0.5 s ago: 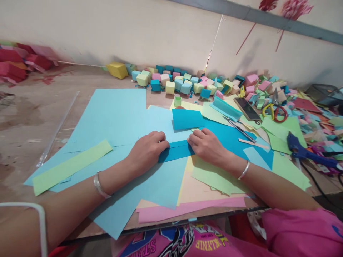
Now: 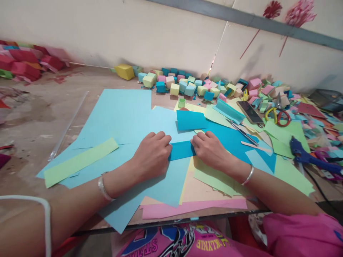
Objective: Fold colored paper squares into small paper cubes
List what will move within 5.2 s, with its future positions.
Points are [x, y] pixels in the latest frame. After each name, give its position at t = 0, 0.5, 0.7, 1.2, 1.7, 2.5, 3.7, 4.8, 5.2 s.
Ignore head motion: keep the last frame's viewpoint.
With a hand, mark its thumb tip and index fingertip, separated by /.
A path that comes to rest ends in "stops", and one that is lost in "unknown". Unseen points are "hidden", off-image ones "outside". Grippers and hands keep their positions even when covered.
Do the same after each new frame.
left hand: [165, 153]/[166, 155] [181, 160]/[180, 143] [180, 162]/[179, 143] [175, 163]/[161, 162] [173, 143]/[171, 139] [172, 147]/[174, 151] [173, 145]/[172, 146] [171, 142]/[171, 145] [170, 140]/[172, 143]
right hand: [195, 144]/[197, 147] [192, 147]/[187, 144] [192, 148]/[191, 148] [202, 150]/[200, 153] [205, 146]/[202, 150] [197, 143]/[196, 147] [196, 147]/[193, 150] [193, 141]/[193, 146] [193, 141]/[193, 145]

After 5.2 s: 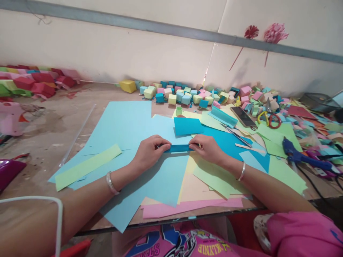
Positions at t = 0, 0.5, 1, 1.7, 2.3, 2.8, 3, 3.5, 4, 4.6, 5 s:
left hand: [168, 145]/[170, 147] [168, 147]/[169, 151] [168, 148]/[170, 149] [175, 153]/[181, 151] [169, 156]/[171, 158] [170, 157]/[178, 153] [169, 157]/[178, 153] [151, 150]/[155, 157] [168, 146]/[168, 149] [170, 154]/[167, 156] [170, 153]/[167, 156]
right hand: [189, 145]/[189, 148] [191, 146]/[191, 152] [190, 147]/[192, 148] [190, 146]/[192, 148] [181, 148]/[189, 145] [199, 149]/[204, 149] [198, 149]/[203, 149] [199, 149]/[204, 150] [191, 146]/[190, 148] [190, 153]/[191, 155] [190, 150]/[195, 154]

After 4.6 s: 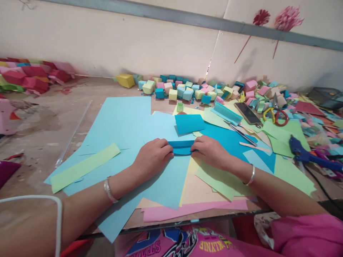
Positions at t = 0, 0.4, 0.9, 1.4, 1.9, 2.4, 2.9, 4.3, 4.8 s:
left hand: [172, 153]/[169, 155] [172, 152]/[169, 155] [169, 149]/[164, 152] [168, 149]/[164, 152] [173, 154]/[176, 153] [169, 164]/[169, 167] [158, 163]/[161, 172] [170, 148]/[177, 144] [172, 157]/[169, 161]
right hand: [193, 152]/[193, 154] [192, 149]/[197, 153] [192, 148]/[196, 152] [193, 149]/[197, 150] [191, 154]/[189, 156] [199, 163]/[197, 166] [203, 164]/[200, 168] [194, 144]/[191, 147] [189, 151]/[191, 154]

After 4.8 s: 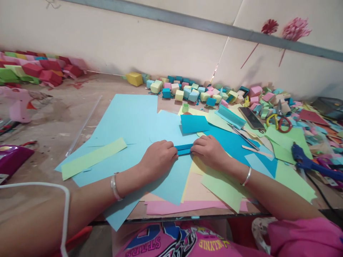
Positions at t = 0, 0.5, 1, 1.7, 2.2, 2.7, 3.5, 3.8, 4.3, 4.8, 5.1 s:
left hand: [176, 155]/[172, 158] [173, 150]/[168, 153] [172, 149]/[168, 152] [171, 148]/[172, 151] [173, 156]/[171, 163] [161, 160]/[162, 168] [172, 147]/[172, 149] [171, 147]/[172, 147] [177, 150]/[173, 151] [176, 150]/[178, 149] [181, 153]/[182, 151]
right hand: [193, 150]/[194, 153] [193, 147]/[198, 151] [196, 147]/[199, 149] [196, 147]/[197, 153] [193, 156]/[194, 161] [201, 153]/[200, 160] [197, 142]/[195, 146] [193, 143]/[192, 144] [194, 149]/[192, 148] [189, 154]/[187, 149] [189, 150]/[188, 155]

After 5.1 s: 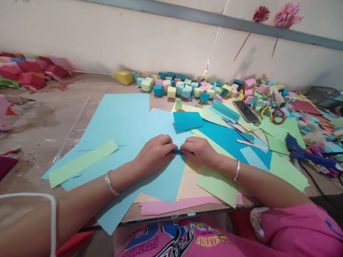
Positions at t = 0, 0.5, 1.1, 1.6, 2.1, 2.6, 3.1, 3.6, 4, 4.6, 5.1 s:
dark blue folded paper strip: [178, 151] [178, 147] [178, 146] [179, 146] [179, 146] [178, 145] [179, 145] [178, 142] [176, 141] [176, 148] [177, 143]
left hand: [175, 151]/[176, 150] [171, 147]/[172, 149] [171, 149]/[173, 146] [171, 149]/[173, 146] [172, 150]/[175, 147] [170, 145]/[172, 145] [171, 148]/[174, 151] [170, 145]/[168, 141] [172, 143]/[169, 138] [172, 151]/[173, 155] [173, 148]/[171, 154]
right hand: [183, 148]/[183, 153] [188, 143]/[188, 148] [186, 146]/[183, 145] [187, 144]/[183, 144] [187, 146]/[185, 145] [186, 144]/[186, 147] [185, 146]/[184, 148] [188, 142]/[185, 138] [189, 141]/[187, 139] [183, 149]/[180, 149] [187, 139]/[185, 142]

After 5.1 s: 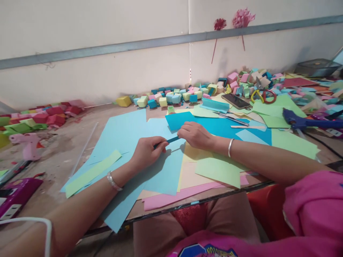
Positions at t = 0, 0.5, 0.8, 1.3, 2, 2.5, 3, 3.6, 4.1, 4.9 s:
dark blue folded paper strip: [171, 140] [169, 136] [167, 129] [159, 137] [159, 137] [157, 135] [159, 134] [163, 138] [167, 128] [163, 133]
left hand: [167, 144]/[167, 151] [160, 135]/[159, 140] [143, 122]/[141, 128] [164, 136]/[163, 142] [166, 140]/[160, 149] [173, 147]/[169, 157] [170, 150]/[169, 159] [172, 156]/[168, 163] [170, 152]/[170, 153] [169, 152]/[169, 153]
right hand: [180, 134]/[180, 138] [179, 133]/[177, 137] [182, 132]/[182, 136] [176, 145]/[171, 144] [176, 149]/[177, 152] [174, 149]/[175, 150] [173, 150]/[175, 152] [173, 153]/[177, 151] [171, 149]/[175, 148] [172, 149]/[165, 148]

